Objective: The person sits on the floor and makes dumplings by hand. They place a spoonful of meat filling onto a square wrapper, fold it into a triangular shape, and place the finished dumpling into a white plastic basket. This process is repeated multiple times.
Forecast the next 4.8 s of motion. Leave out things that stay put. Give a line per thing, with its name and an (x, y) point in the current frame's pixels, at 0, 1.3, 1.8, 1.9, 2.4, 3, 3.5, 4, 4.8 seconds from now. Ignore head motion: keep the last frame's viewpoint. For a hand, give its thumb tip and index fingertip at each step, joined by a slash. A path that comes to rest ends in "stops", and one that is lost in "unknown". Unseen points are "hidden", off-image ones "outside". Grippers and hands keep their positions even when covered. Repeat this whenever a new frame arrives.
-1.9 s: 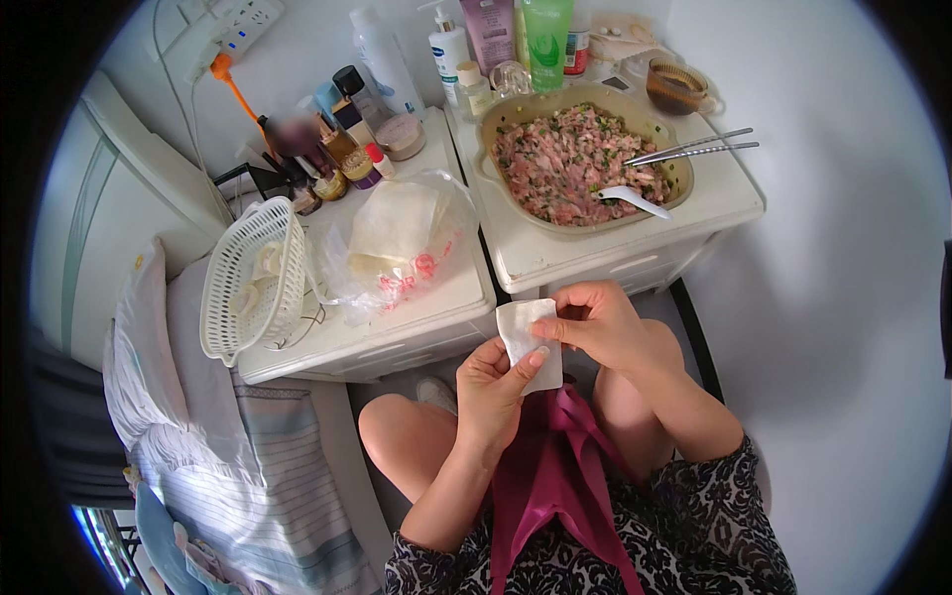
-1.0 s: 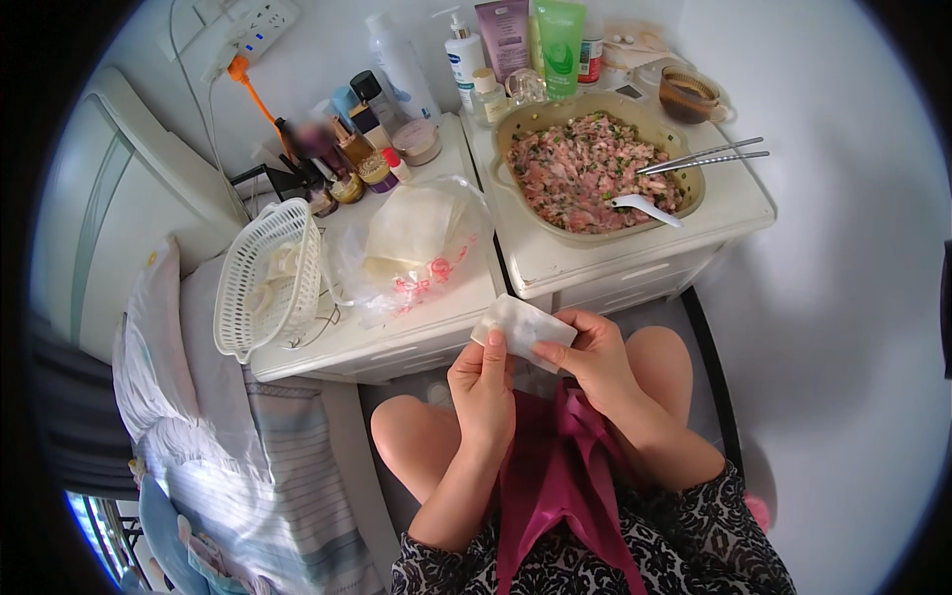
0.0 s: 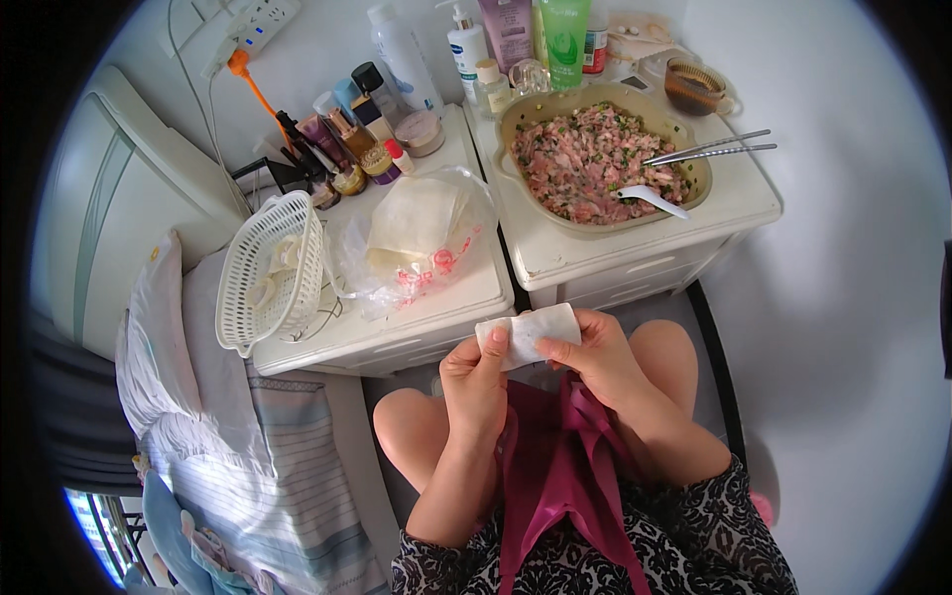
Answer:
white filled dumpling wrapper: (530, 335) (544, 341) (543, 352) (543, 349) (539, 341) (538, 347) (524, 335) (520, 339) (525, 332)
left hand: (491, 331)/(513, 331) (523, 338)/(527, 332) (527, 336)/(538, 334) (524, 336)/(534, 334) (524, 330)/(532, 328) (524, 336)/(528, 336) (499, 321)/(515, 324) (487, 331)/(507, 326) (496, 337)/(510, 328)
right hand: (540, 342)/(536, 334) (544, 332)/(546, 326) (542, 322)/(543, 320) (546, 312)/(542, 311) (550, 321)/(547, 321) (549, 319)/(550, 320) (540, 351)/(536, 330) (552, 339)/(550, 334) (530, 361)/(529, 357)

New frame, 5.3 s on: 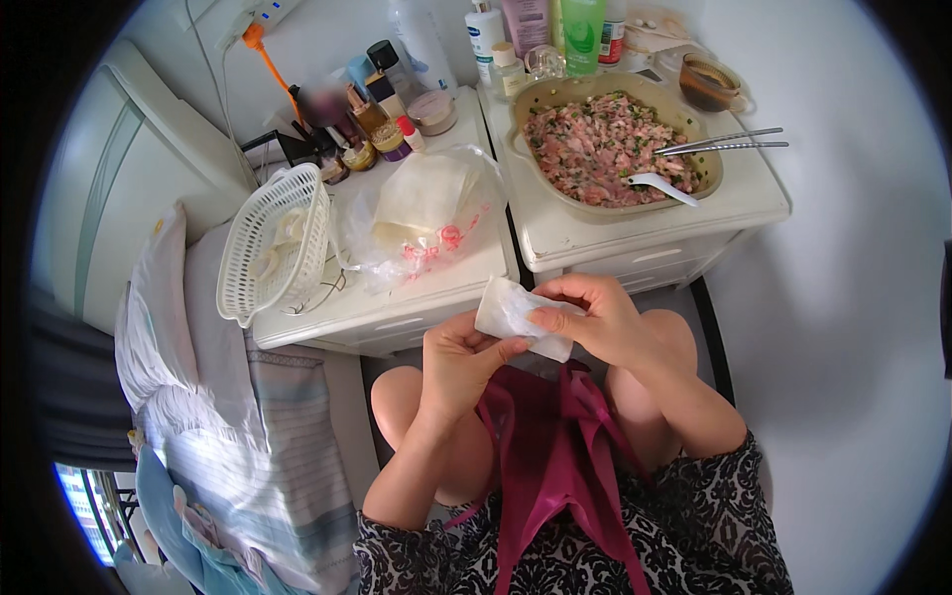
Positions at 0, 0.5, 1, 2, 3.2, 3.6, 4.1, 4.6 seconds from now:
white filled dumpling wrapper: (521, 315) (519, 319) (515, 296) (508, 331) (530, 329) (528, 326) (530, 329) (531, 317)
left hand: (523, 341)/(519, 314) (542, 344)/(544, 342) (499, 315)/(519, 304) (481, 305)/(506, 310) (528, 345)/(532, 319) (528, 339)/(528, 321) (523, 337)/(526, 315) (512, 326)/(517, 305)
right hand: (535, 315)/(531, 299) (536, 325)/(529, 304) (530, 305)/(522, 289) (518, 328)/(509, 318) (532, 326)/(531, 316) (554, 358)/(538, 295) (552, 357)/(538, 292) (558, 310)/(550, 295)

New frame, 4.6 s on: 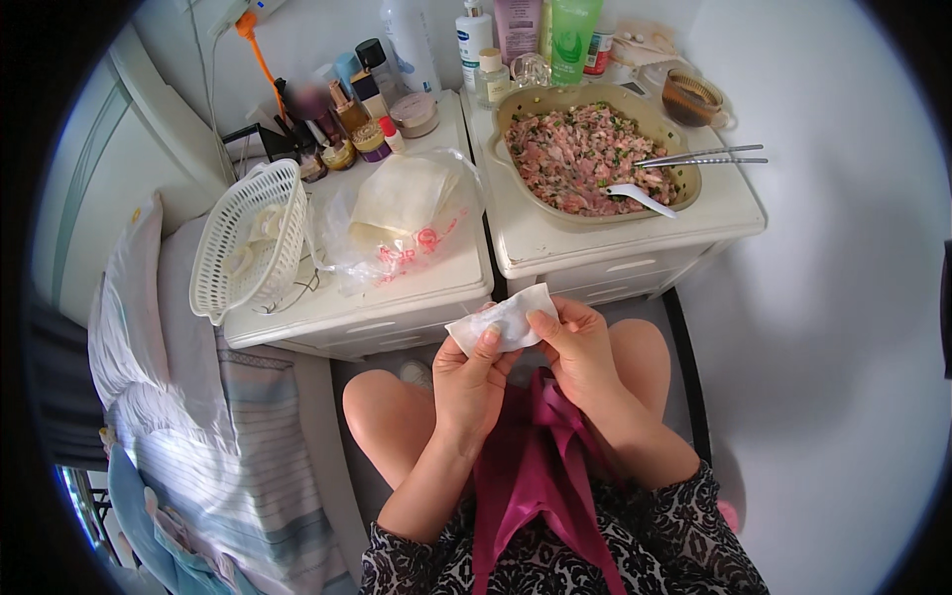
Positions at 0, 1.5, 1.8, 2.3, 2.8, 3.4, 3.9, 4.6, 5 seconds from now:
white filled dumpling wrapper: (506, 323) (517, 326) (511, 322) (526, 320) (563, 300) (563, 318) (546, 308) (527, 323) (517, 332)
left hand: (486, 332)/(492, 311) (467, 313)/(501, 294) (459, 310)/(490, 291) (471, 301)/(510, 288) (531, 288)/(555, 268) (532, 301)/(558, 288) (508, 296)/(529, 276) (487, 319)/(503, 298) (482, 330)/(496, 311)
right hand: (533, 317)/(525, 302) (547, 316)/(547, 297) (538, 332)/(544, 296) (630, 218)/(619, 159) (609, 199)/(573, 153) (604, 317)/(542, 256) (600, 310)/(595, 281) (565, 312)/(564, 297) (556, 317)/(550, 304)

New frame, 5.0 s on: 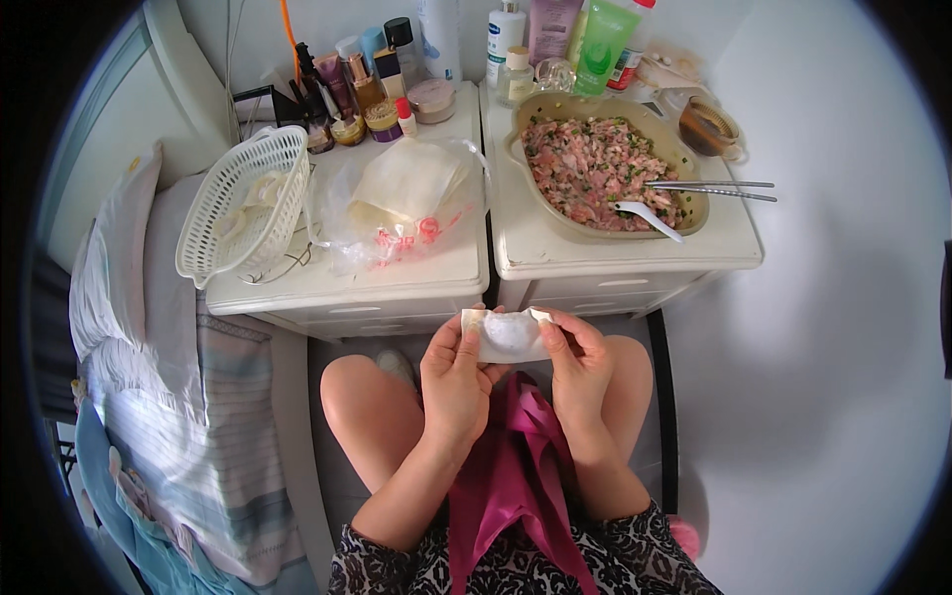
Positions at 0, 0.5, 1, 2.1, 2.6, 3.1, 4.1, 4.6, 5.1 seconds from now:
white filled dumpling wrapper: (507, 335) (501, 361) (493, 350) (496, 359) (491, 354) (485, 370) (487, 399) (485, 398) (461, 353)
left hand: (472, 328)/(488, 311) (474, 344)/(493, 341) (459, 335)/(474, 323) (457, 344)/(480, 334) (454, 345)/(473, 331) (454, 355)/(473, 344) (469, 387)/(480, 376) (472, 380)/(478, 384) (448, 343)/(457, 340)
right hand: (548, 325)/(544, 311) (524, 338)/(518, 329) (524, 335)/(524, 328) (543, 372)/(516, 346) (520, 350)/(521, 327) (508, 354)/(503, 346) (486, 382)/(490, 369) (502, 343)/(492, 347) (479, 390)/(479, 344)

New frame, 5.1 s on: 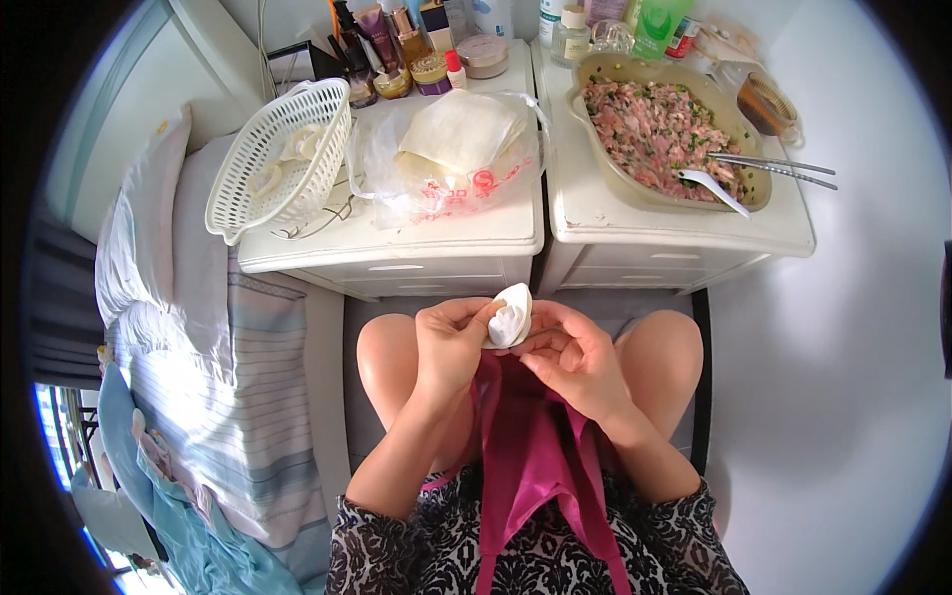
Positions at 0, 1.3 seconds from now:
white filled dumpling wrapper: (509, 317) (542, 352)
left hand: (496, 306)/(505, 303) (535, 336)/(543, 342)
right hand: (527, 358)/(529, 309) (563, 381)/(559, 345)

